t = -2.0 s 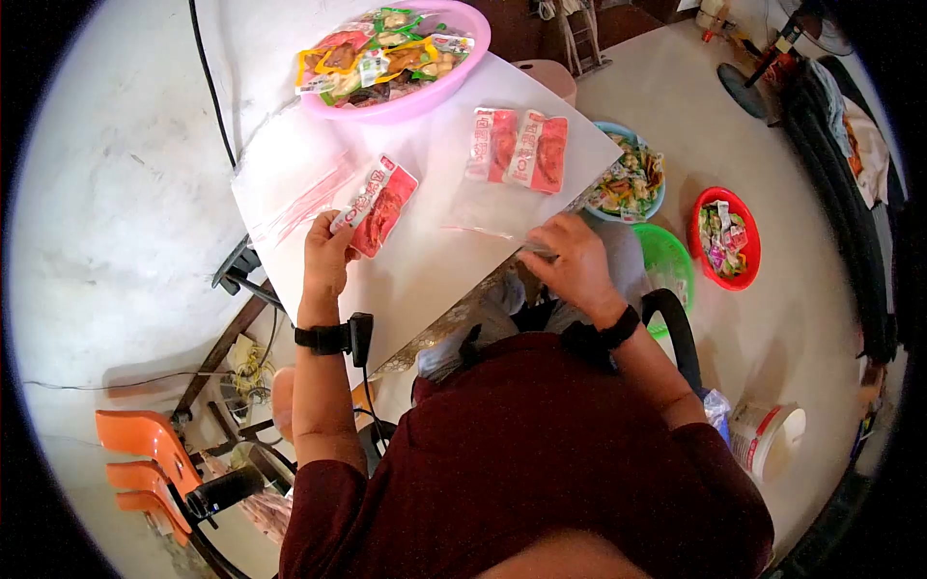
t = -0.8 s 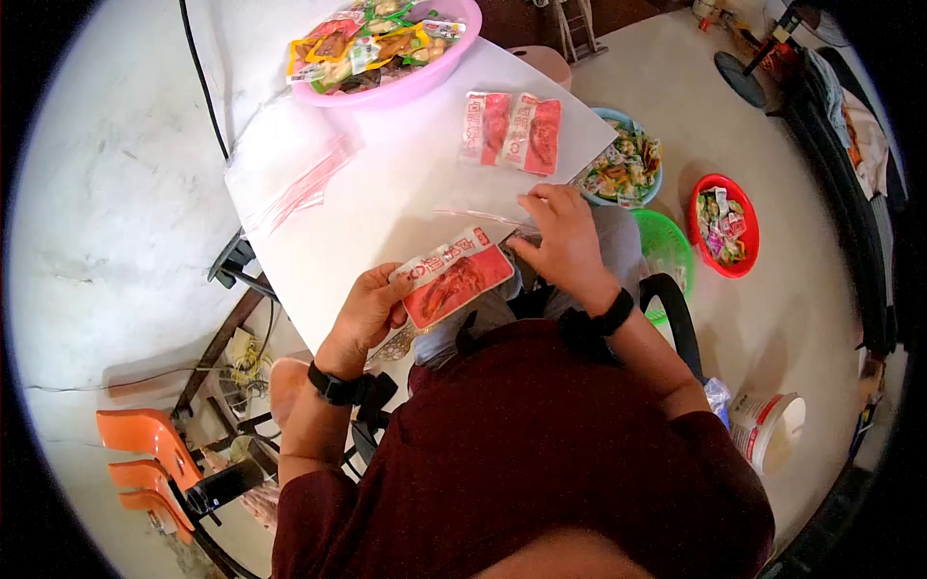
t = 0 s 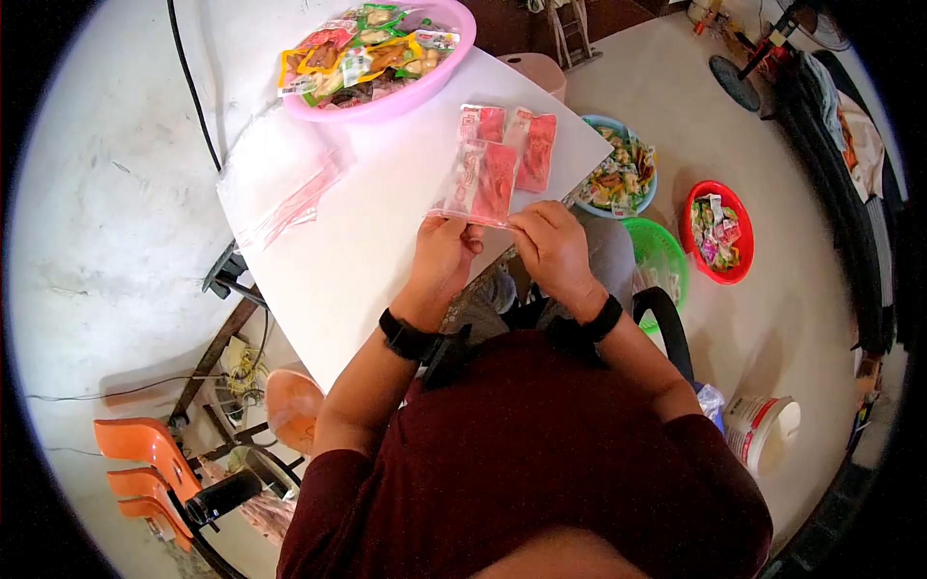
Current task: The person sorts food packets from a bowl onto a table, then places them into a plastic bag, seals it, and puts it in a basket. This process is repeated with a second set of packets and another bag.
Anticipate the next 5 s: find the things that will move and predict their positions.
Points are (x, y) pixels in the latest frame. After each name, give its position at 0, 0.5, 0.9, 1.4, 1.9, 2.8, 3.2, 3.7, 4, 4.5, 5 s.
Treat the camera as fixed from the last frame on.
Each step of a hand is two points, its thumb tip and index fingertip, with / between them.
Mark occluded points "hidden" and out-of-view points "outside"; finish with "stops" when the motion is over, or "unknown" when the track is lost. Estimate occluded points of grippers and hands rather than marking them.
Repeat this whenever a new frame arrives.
red and white snack packet: (481, 182) (486, 149) (485, 130) (482, 137) (481, 138) (426, 231) (424, 233) (417, 229) stops
clear zip bag with red packets: (495, 166) (500, 157) (497, 152) (490, 165) (495, 153) (457, 185) (452, 188) (443, 188) (439, 188) (448, 203) (440, 190)
left hand: (464, 213)/(468, 200) (474, 188)/(481, 173) (477, 169)/(473, 147) (453, 251)/(463, 231) (416, 202)/(421, 196) (356, 175)/(352, 169) (349, 174)/(344, 166) (333, 153)/(345, 171) (371, 127)/(355, 103) (445, 150)/(433, 149) (342, 167)/(340, 163)
right hand: (517, 231)/(515, 221) (509, 226)/(505, 210) (503, 232)/(503, 219) (506, 265)/(503, 242) (535, 239)/(531, 229) (548, 131)/(560, 132) (539, 127)/(543, 113) (523, 117)/(515, 132) (504, 112)/(495, 131) (501, 125)/(494, 139) (514, 115)/(505, 128)

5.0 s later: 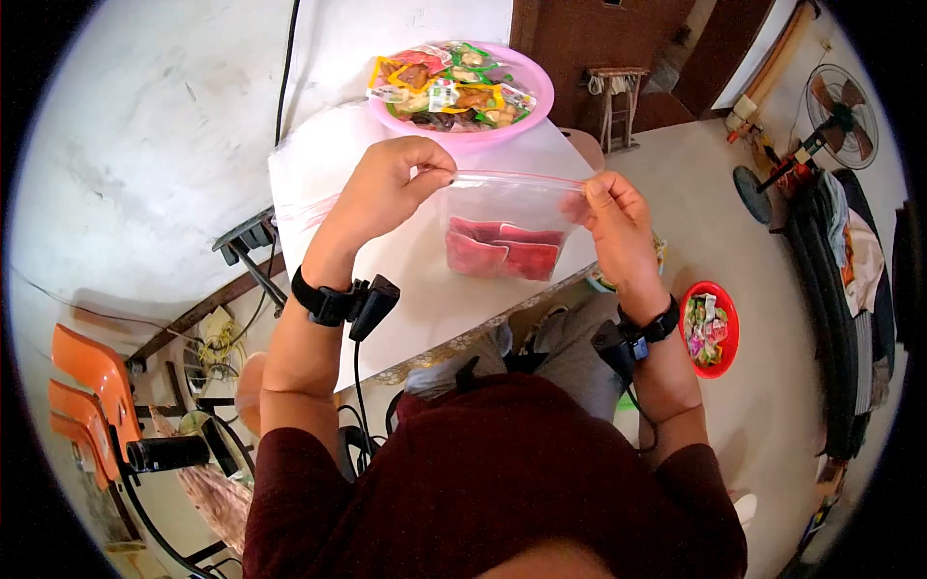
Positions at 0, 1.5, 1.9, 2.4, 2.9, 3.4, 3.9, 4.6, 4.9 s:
red and white snack packet: (475, 256) (468, 254) (523, 248) hidden hidden hidden hidden hidden hidden
clear zip bag with red packets: (508, 226) (499, 227) (550, 227) (717, 306) (678, 320) (644, 344) (648, 350) (656, 346) hidden
left hand: (446, 177)/(444, 174) (433, 170)/(440, 181) (494, 167)/(499, 176) (507, 279)/(512, 252) (504, 297)/(511, 263) (507, 297)/(514, 263) (507, 300)/(516, 264) (497, 270)/(487, 241) (431, 232)/(416, 203)
right hand: (590, 184)/(579, 191) (585, 193)/(590, 187) (654, 206)/(659, 203) (748, 281)/(750, 284) (702, 319)/(701, 321) (663, 351)/(658, 356) (653, 367)/(659, 370) (700, 254)/(703, 243) (594, 162)/(592, 152)

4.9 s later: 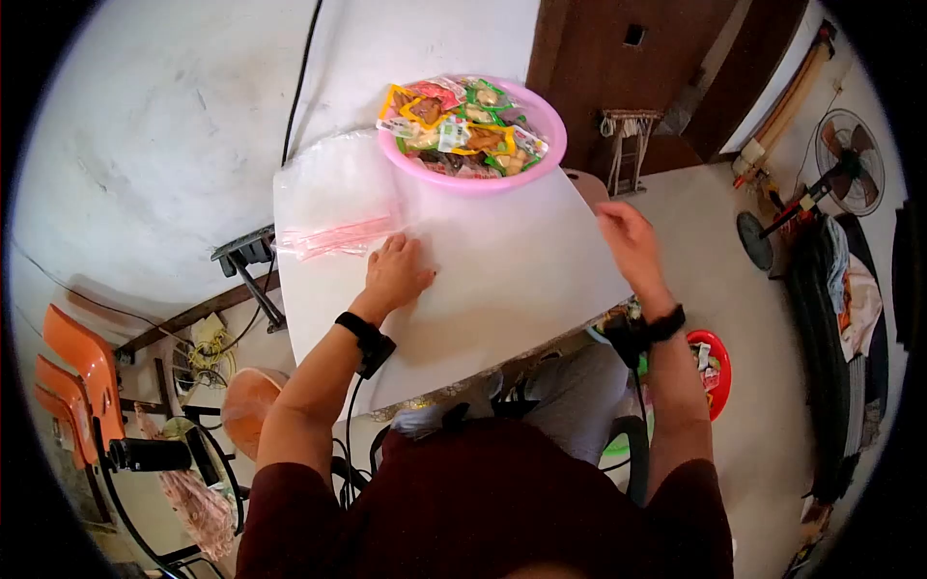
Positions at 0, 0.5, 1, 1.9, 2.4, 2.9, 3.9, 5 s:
yellow snack packet: (474, 139) (475, 137) (482, 143) (468, 186) (442, 264) (435, 261) stops
yellow snack packet: (395, 109) (395, 109) (395, 109) (395, 109) (395, 109) (395, 109) (405, 97) (504, 263)
left hand: (430, 276)/(418, 244) (424, 264)/(405, 236) (420, 265)/(405, 237) (422, 266)/(407, 239) (414, 263)/(406, 238) (411, 262)/(406, 238) (413, 264)/(406, 237) (417, 267)/(408, 239)
right hand: (602, 221)/(600, 209) (503, 139)/(506, 143) (510, 129)/(512, 126) (510, 174)/(505, 162) (461, 228)/(458, 223) (420, 125)/(422, 121) (412, 97)/(414, 96) (532, 286)/(515, 283)

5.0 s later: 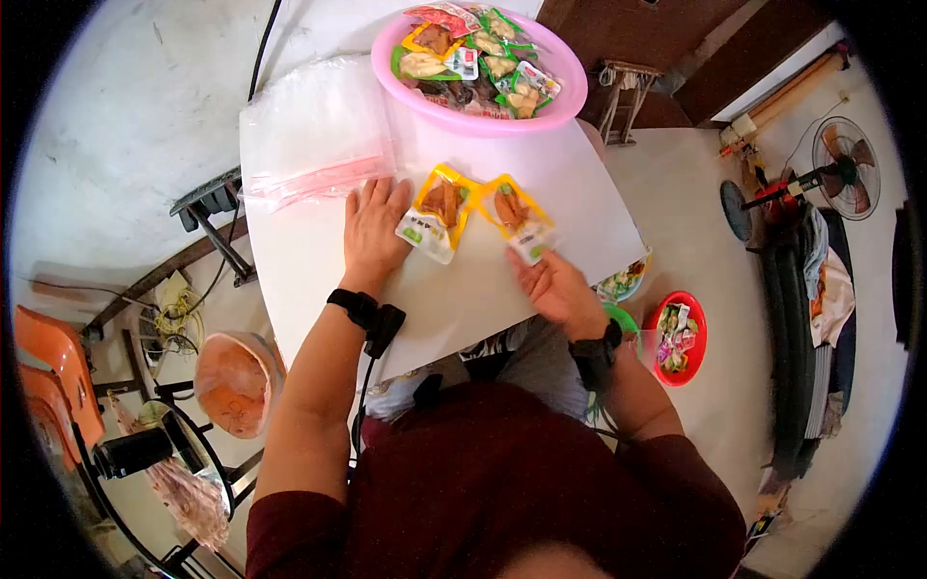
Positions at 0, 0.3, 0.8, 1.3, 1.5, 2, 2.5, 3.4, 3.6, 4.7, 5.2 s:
yellow snack packet: (514, 216) (493, 224) stops
long light-green snack packet: (433, 64) (433, 64) (433, 64) (428, 67) (428, 66) (424, 62) (578, 104) (557, 210) (544, 208) (587, 51) (441, 81)
right hand: (544, 244)/(525, 239) (507, 283)/(493, 293) (476, 103)/(476, 100) (473, 82)/(469, 66) (472, 80)/(470, 62) (458, 55)/(462, 53) (623, 75)/(628, 82) (536, 254)/(551, 208) (520, 266)/(532, 214) (618, 83)/(613, 65) (524, 102)/(510, 77)

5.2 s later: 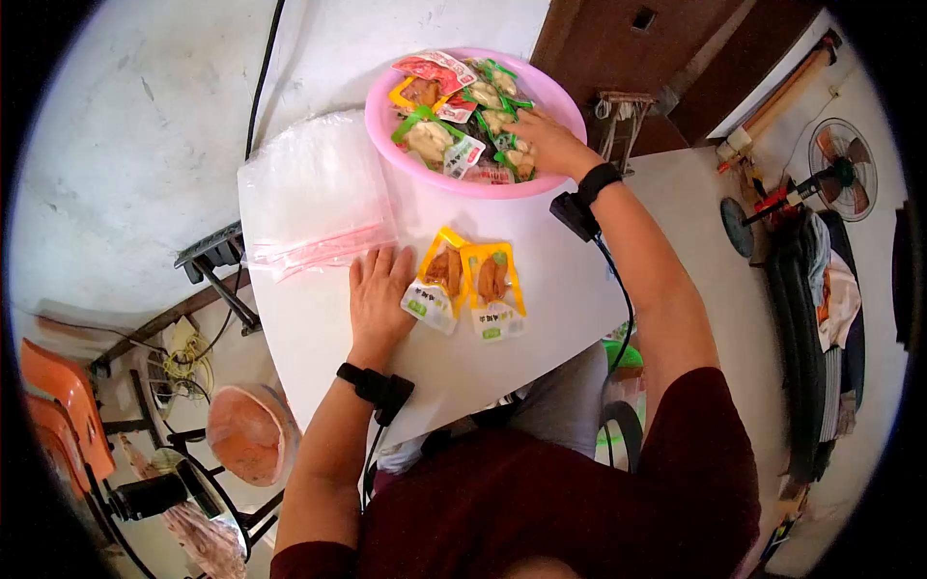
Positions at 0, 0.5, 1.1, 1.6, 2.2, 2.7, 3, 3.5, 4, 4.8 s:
yellow snack packet: (439, 279) (439, 279) (439, 279) (439, 279) (439, 279) (439, 279) (439, 279) (439, 279) (428, 265) (302, 324)
yellow snack packet: (494, 289) (494, 289) (494, 289) (494, 289) (494, 289) (494, 289) (494, 289) (494, 289) (482, 260) (341, 298)
green and white snack packet: (517, 156) (529, 155) (573, 265) (568, 294) (568, 294) (568, 294) (568, 294) (564, 290) (516, 296) (374, 314)
green and white snack packet: (497, 123) (497, 123) (497, 123) (497, 123) (512, 129) (621, 233) (607, 296) (599, 282) (556, 286) (439, 320)
left hand: (419, 287)/(406, 250) (416, 283)/(405, 253) (419, 285)/(405, 253) (418, 285)/(405, 251) (417, 286)/(404, 251) (415, 286)/(407, 251) (416, 285)/(407, 251) (377, 280)/(381, 258) (491, 334)/(495, 284) (301, 265)/(305, 246)
right hand: (522, 157)/(507, 131) (535, 158)/(538, 139) (572, 292)/(582, 268) (537, 181)/(537, 161) (529, 122)/(530, 122) (633, 249)/(651, 233) (626, 310)/(617, 316) (571, 315)/(582, 273) (526, 322)/(536, 274) (455, 356)/(471, 309)

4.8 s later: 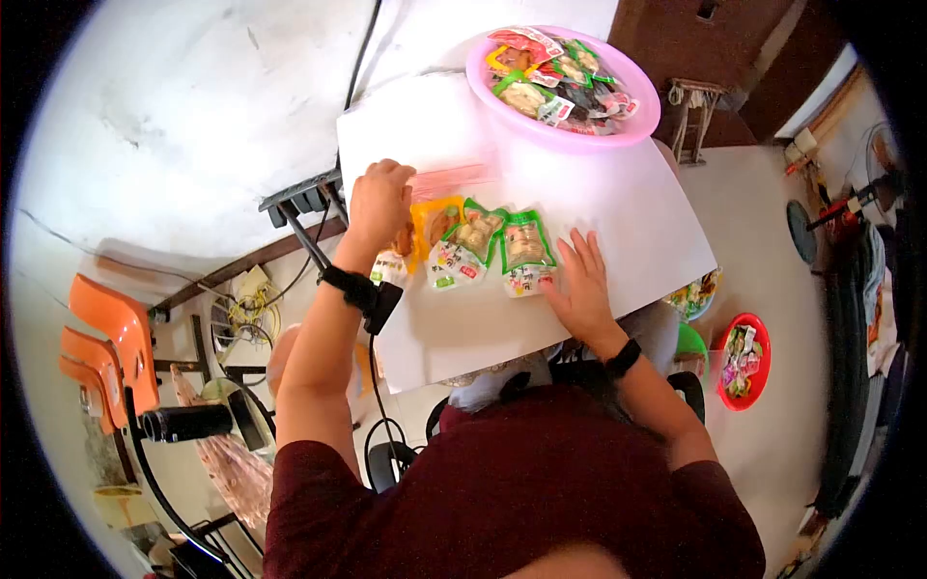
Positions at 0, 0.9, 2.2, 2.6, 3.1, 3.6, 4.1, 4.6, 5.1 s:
green and white snack packet: (526, 252) (526, 252) (526, 252) (526, 252) (526, 252) (535, 248) (522, 263) (575, 300) (572, 267)
clear zip bag: (430, 140) (434, 135) (665, 236) (652, 235) (620, 240) (622, 245) (625, 243) (628, 252) (618, 258)
left hand: (405, 190)/(410, 174) (388, 140)/(386, 141) (635, 274)/(636, 271) (629, 300)/(634, 290) (601, 328)/(601, 319) (531, 272)/(510, 230) (503, 257)/(507, 232) (558, 288)/(558, 268) (552, 268)/(542, 248)
right hand: (541, 284)/(559, 242) (556, 287)/(567, 260) (667, 295)/(683, 284) (656, 290)/(657, 291) (639, 288)/(639, 289) (634, 308)/(637, 307) (640, 301)/(641, 303) (619, 310)/(622, 309) (607, 317)/(608, 312)

